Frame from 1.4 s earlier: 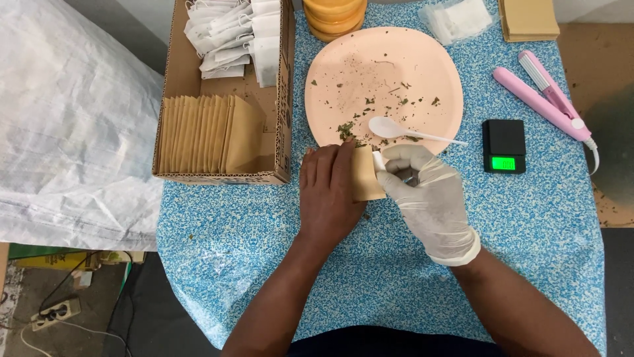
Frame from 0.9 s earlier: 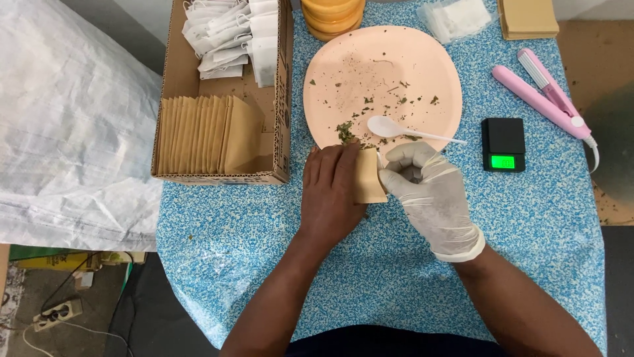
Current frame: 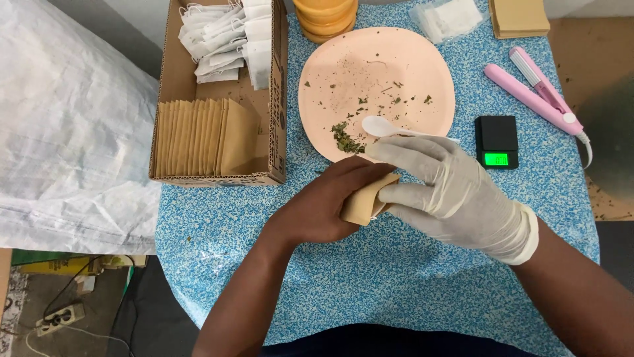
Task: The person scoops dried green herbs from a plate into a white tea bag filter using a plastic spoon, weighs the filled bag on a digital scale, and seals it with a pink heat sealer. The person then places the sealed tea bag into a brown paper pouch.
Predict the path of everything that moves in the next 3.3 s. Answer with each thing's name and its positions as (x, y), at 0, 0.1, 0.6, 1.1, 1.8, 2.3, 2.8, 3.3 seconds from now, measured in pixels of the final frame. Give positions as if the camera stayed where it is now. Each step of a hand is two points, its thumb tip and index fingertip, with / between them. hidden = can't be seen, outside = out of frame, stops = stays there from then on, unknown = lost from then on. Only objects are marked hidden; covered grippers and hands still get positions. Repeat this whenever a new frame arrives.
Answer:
brown paper pouch: (367, 199) (369, 200) (380, 215) (380, 201) (382, 192) (374, 205) (373, 203) (371, 194)
left hand: (376, 219)/(394, 167) (382, 219)/(402, 169) (386, 230)/(416, 200) (351, 211)/(391, 170) (351, 195)/(379, 163) (372, 219)/(398, 176) (366, 218)/(393, 171) (362, 213)/(382, 158)
right hand: (381, 198)/(380, 192) (379, 202)/(379, 193) (393, 201)/(361, 179) (407, 185)/(377, 152) (396, 194)/(397, 184) (377, 212)/(405, 205) (381, 213)/(387, 202) (398, 205)/(398, 191)

